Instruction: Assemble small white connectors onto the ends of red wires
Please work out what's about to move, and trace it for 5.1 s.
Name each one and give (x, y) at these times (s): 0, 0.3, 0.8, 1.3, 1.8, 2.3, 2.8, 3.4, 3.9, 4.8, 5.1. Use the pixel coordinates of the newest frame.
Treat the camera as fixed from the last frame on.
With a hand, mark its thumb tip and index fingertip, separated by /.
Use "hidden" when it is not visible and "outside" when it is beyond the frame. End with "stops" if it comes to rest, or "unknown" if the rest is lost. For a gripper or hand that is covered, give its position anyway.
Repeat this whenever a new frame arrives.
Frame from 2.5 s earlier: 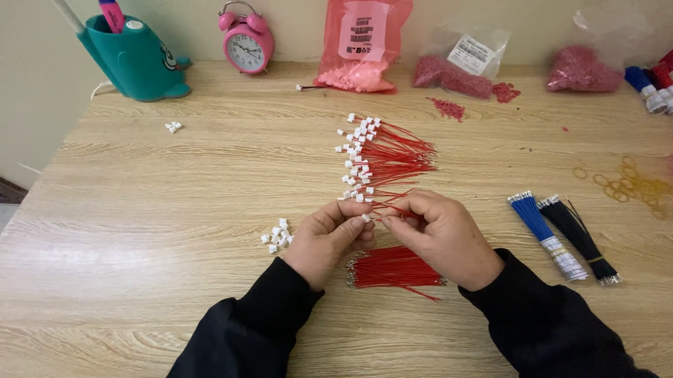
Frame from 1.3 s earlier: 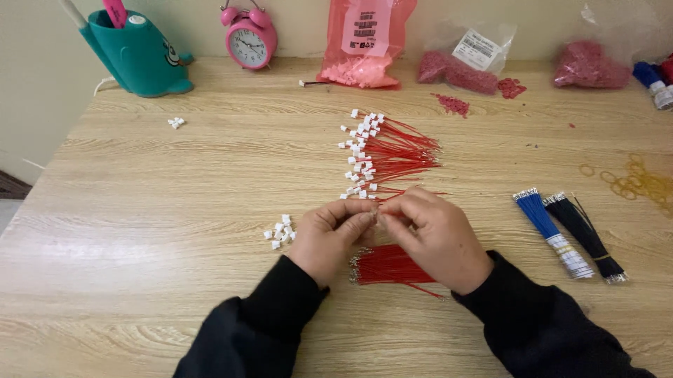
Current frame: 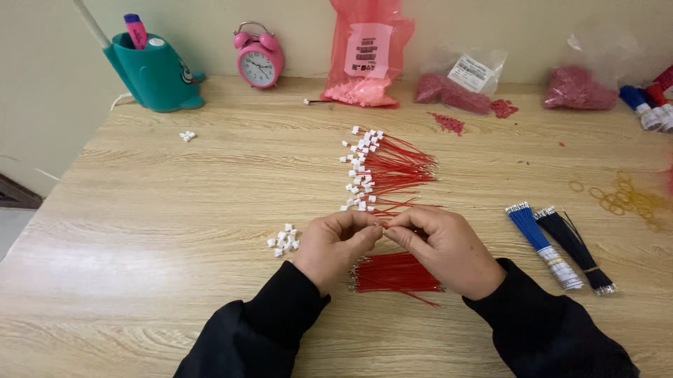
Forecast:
few thin red wires: (389, 226) (387, 221) (385, 222) (385, 223) (385, 223) (388, 221) (391, 225) (393, 203) (393, 208) (383, 223) (381, 227)
left hand: (380, 232)/(381, 223) (379, 229)/(379, 222) (365, 222)/(373, 218) (364, 223)/(374, 218) (363, 223)/(373, 218) (364, 224)/(374, 218) (372, 227)/(379, 221) (278, 209)/(282, 193) (276, 243)/(275, 234) (360, 226)/(367, 217) (362, 226)/(370, 218)
right hand: (388, 229)/(384, 231) (387, 222)/(381, 223) (389, 227)/(386, 225) (389, 227)/(388, 226) (390, 227)/(387, 226) (390, 224)/(390, 232) (386, 228)/(389, 234) (405, 201)/(396, 201) (402, 215)/(401, 214) (389, 224)/(383, 223) (387, 228)/(381, 231)

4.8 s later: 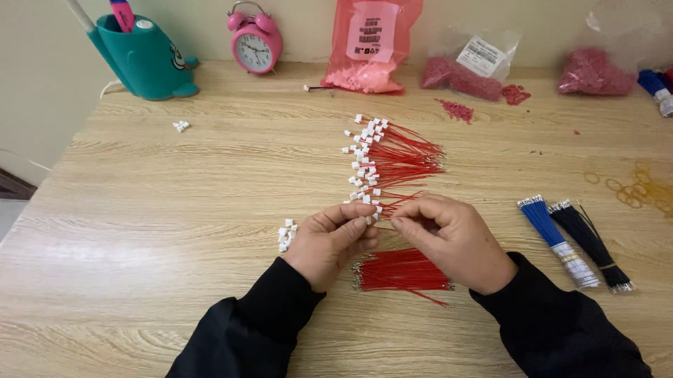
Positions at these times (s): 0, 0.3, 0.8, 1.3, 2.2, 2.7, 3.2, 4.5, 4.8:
small bunch of red wires: hidden hidden hidden hidden hidden (393, 251) (405, 234) (378, 216) (384, 192)
large bundle of bare red wires: (403, 271) (403, 271) (403, 271) (403, 271) (399, 277) (402, 284) (419, 286) (401, 293) (401, 293)
cluster of loose white connectors: (287, 235) (287, 235) (287, 235) (287, 235) (287, 235) (287, 235) (287, 235) (289, 233) (308, 232)
few thin red wires: (389, 219) (387, 224) (387, 225) (385, 223) (405, 232) (405, 232) hidden hidden hidden
left hand: (365, 223)/(371, 213) (367, 223)/(375, 213) (368, 223)/(376, 215) (373, 223)/(376, 215) (339, 264)/(343, 246) (346, 277)/(351, 257) (398, 305)/(409, 282) (304, 252)/(287, 211) (317, 245)/(318, 216)
right hand: (396, 221)/(390, 221) (394, 226)/(388, 229) (394, 228)/(390, 228) (387, 227)/(386, 231) (390, 293)/(393, 259) (396, 257)/(401, 259) (405, 241)/(410, 257) (369, 226)/(372, 227) (383, 196)/(379, 202)

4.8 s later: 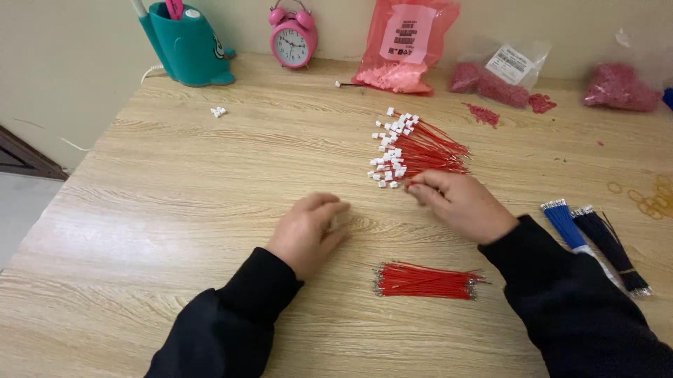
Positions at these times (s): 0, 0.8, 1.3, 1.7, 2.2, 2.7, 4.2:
small bunch of red wires: (414, 186) (429, 219) (432, 222) (433, 222) (438, 220) (430, 206) (424, 218)
cluster of loose white connectors: (336, 220) (355, 231) hidden hidden hidden hidden hidden
small white connector: hidden hidden hidden hidden (403, 225) (387, 214) (393, 221)
left hand: (345, 234)/(347, 206) (343, 219)/(348, 205) (378, 235)/(375, 229) (406, 232)/(406, 227) (406, 230)/(405, 228) (387, 212)/(388, 203) (390, 219)/(389, 211)
right hand: (414, 189)/(408, 196) (427, 226)/(422, 230) (426, 227)/(420, 230) (426, 226)/(421, 229) (422, 228)/(416, 225) (417, 214)/(413, 216) (412, 223)/(415, 221)

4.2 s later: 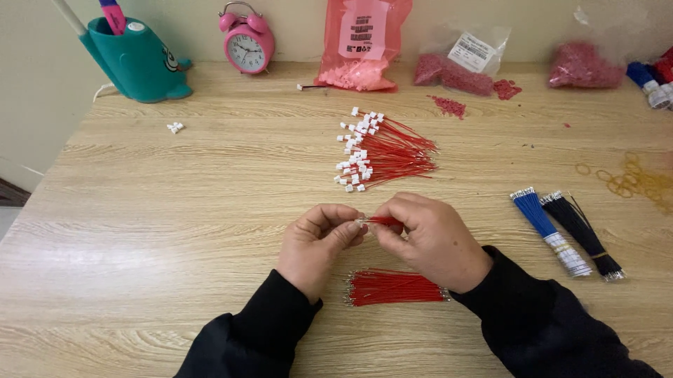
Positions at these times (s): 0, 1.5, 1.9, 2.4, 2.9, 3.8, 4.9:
small bunch of red wires: (385, 222) (386, 205) (383, 213) (385, 212) (398, 206) (397, 209) (390, 213)
small white connector: (362, 224) (344, 198) stops
small white connector: hidden hidden (342, 209) hidden hidden (357, 213) (368, 216)
left hand: (356, 224)/(355, 214) (339, 234)/(343, 224) (352, 220)/(351, 203) (367, 214)/(367, 211) (357, 211)/(362, 206) (354, 214)/(361, 201) (361, 216)/(365, 207)
right hand: (374, 228)/(377, 226) (384, 206)/(381, 211) (378, 220)/(373, 222) (377, 218)/(373, 221) (384, 217)/(381, 215) (382, 219)/(381, 220) (378, 219)/(379, 220)

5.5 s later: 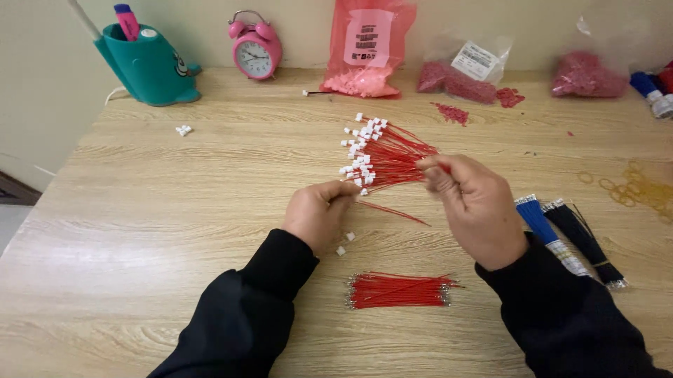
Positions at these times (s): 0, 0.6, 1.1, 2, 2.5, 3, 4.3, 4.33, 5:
small bunch of red wires: (437, 165) (386, 210) (383, 220) (398, 211) (396, 214) (396, 216) (386, 210) stops
left hand: (353, 198)/(360, 189) (356, 235)/(353, 229) (370, 221)/(369, 212) (358, 216)/(357, 207) (361, 218)/(361, 207) (368, 221)/(369, 211) (343, 255)/(338, 248) (346, 250)/(342, 243) (368, 223)/(368, 220)
right hand: (428, 170)/(419, 169) (387, 215)/(386, 224) (379, 220)/(374, 230) (386, 216)/(382, 224) (387, 222)/(386, 227) (385, 222)/(386, 227) (383, 212)/(378, 220) stops

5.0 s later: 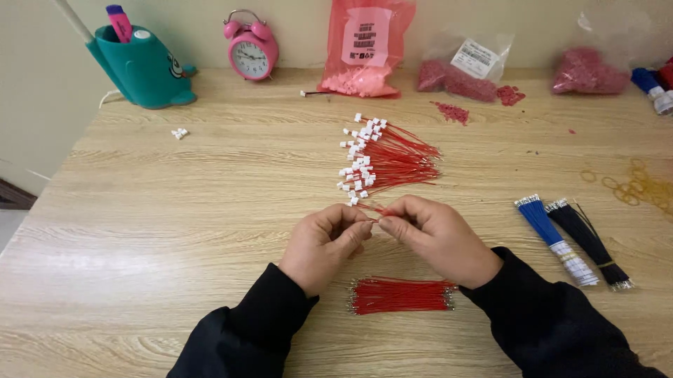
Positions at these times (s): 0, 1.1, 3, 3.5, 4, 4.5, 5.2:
small bunch of red wires: (389, 212) (395, 217) hidden hidden hidden hidden (407, 215)
left hand: (369, 226)/(369, 224) (365, 227)/(364, 212) (329, 238)/(327, 217) (337, 243)/(331, 238) (354, 243)/(350, 238) (366, 211)/(370, 204) (367, 217)/(370, 210)

